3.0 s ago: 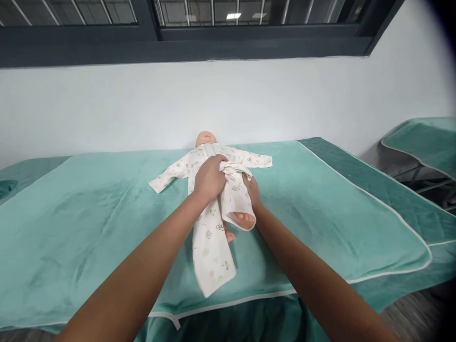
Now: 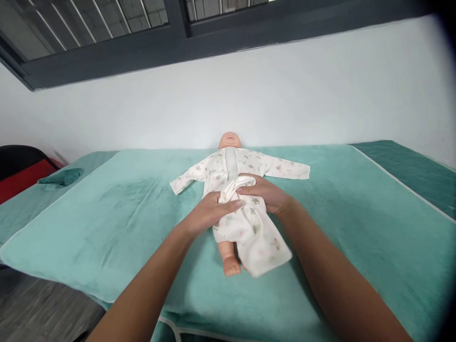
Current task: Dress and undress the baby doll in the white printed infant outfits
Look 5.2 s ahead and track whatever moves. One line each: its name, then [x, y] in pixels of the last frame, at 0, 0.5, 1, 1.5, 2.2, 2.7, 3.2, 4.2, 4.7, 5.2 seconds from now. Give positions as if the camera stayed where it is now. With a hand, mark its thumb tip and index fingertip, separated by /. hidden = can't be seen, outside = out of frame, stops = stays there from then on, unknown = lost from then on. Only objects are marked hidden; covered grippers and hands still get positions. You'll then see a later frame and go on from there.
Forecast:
white printed baby pants: [246, 222] [243, 228] [248, 254] [240, 253] [229, 241] [232, 236] [232, 234] stops
white printed baby shirt: [235, 165] [235, 165] [235, 165] [235, 165] [235, 165] [235, 165] [235, 165] [231, 169] [232, 175] [231, 176]
left hand: [241, 199]/[240, 204] [235, 204]/[241, 206] [229, 272]/[232, 263] [211, 275]/[215, 269] [200, 215]/[203, 211] [203, 231]/[204, 239] [201, 217]/[202, 223] [219, 187]/[218, 183] [180, 192]/[177, 187] [199, 160]/[200, 164]
right hand: [237, 192]/[230, 187] [234, 206]/[227, 201] [233, 230]/[233, 224] [228, 232]/[233, 233] [225, 234]/[226, 225] [229, 213]/[229, 215] [229, 214]/[227, 217] [246, 180]/[247, 187] [307, 178]/[307, 182] [256, 161]/[255, 154]

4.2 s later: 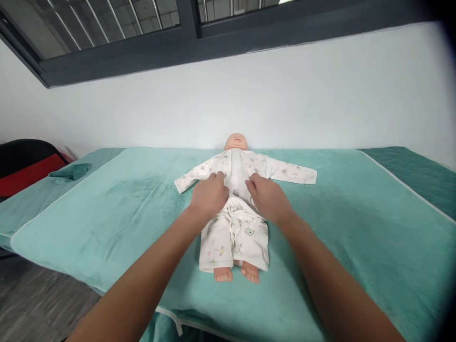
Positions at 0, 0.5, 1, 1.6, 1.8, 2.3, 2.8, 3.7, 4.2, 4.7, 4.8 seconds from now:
left hand: [223, 187]/[222, 183] [184, 191]/[181, 185] [204, 160]/[204, 164] [205, 195]/[208, 193] [210, 206]/[209, 206] [204, 202]/[201, 209] [201, 205]/[205, 209] [209, 211]/[206, 212] [208, 210]/[207, 210] [209, 200]/[208, 203] [210, 193]/[208, 196]
right hand: [251, 181]/[252, 188] [313, 182]/[313, 186] [261, 163]/[261, 155] [269, 202]/[267, 195] [269, 208]/[266, 205] [273, 218]/[273, 216] [261, 210]/[257, 206] [262, 218]/[263, 215] [262, 218]/[264, 217] [266, 196]/[266, 196] [264, 190]/[264, 190]

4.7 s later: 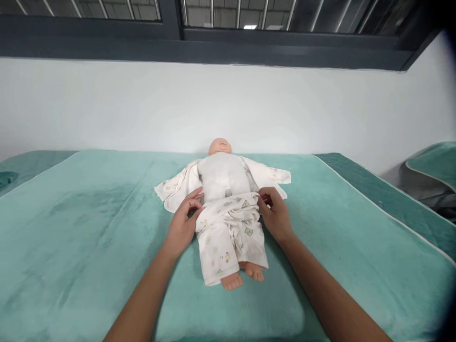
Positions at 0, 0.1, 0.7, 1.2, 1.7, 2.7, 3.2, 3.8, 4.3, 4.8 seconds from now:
white printed baby pants: [231, 235] [231, 231] [229, 221] [229, 223] [229, 219] [224, 217] [224, 219] [224, 216] [225, 215] [227, 211]
left hand: [205, 207]/[202, 211] [205, 200]/[202, 203] [205, 180]/[204, 185] [208, 192]/[206, 189] [206, 180]/[202, 186] [202, 179]/[198, 177] [207, 174]/[207, 174] [203, 165]/[198, 168] [208, 161]/[208, 165] [205, 156]/[204, 161]
right hand: [259, 198]/[259, 198] [257, 192]/[257, 192] [245, 177]/[246, 181] [246, 189]/[247, 184] [245, 183]/[251, 185] [243, 174]/[243, 175] [242, 173]/[241, 172] [232, 161]/[237, 163] [230, 158]/[227, 162] [232, 154]/[236, 159]

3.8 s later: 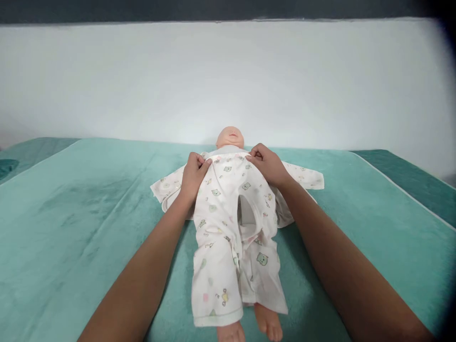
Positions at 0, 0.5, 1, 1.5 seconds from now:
white printed baby pants: [234, 232] [235, 230] [238, 222] [236, 220]
left hand: [210, 160]/[203, 164] [216, 156]/[216, 161] [212, 149]/[211, 155] [210, 161]/[215, 154]
right hand: [248, 158]/[253, 160] [244, 153]/[240, 157] [247, 147]/[251, 154] [252, 159]/[242, 155]

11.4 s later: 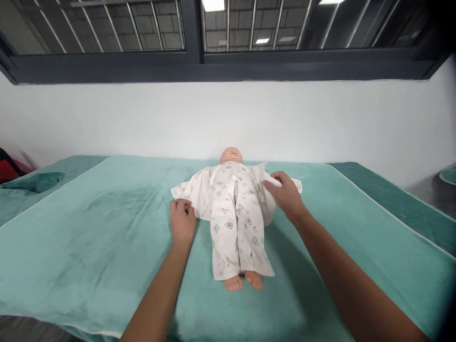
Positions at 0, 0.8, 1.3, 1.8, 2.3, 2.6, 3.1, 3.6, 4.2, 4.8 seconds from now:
left hand: [189, 207]/[191, 204] [191, 199]/[191, 202] [240, 199]/[244, 200] [234, 205]/[240, 201] [213, 202]/[217, 208] [216, 204]/[215, 217] [213, 202]/[213, 216] [216, 171]/[218, 171] [234, 156]/[234, 158] [233, 159]/[232, 158]
right hand: [265, 184]/[268, 184] [232, 166]/[232, 161] [237, 167]/[233, 163] [225, 166]/[224, 162] [222, 166]/[225, 165] [221, 166]/[225, 167] [235, 160]/[237, 163] [237, 165]/[243, 169] [238, 155]/[236, 158] [233, 162]/[233, 161]

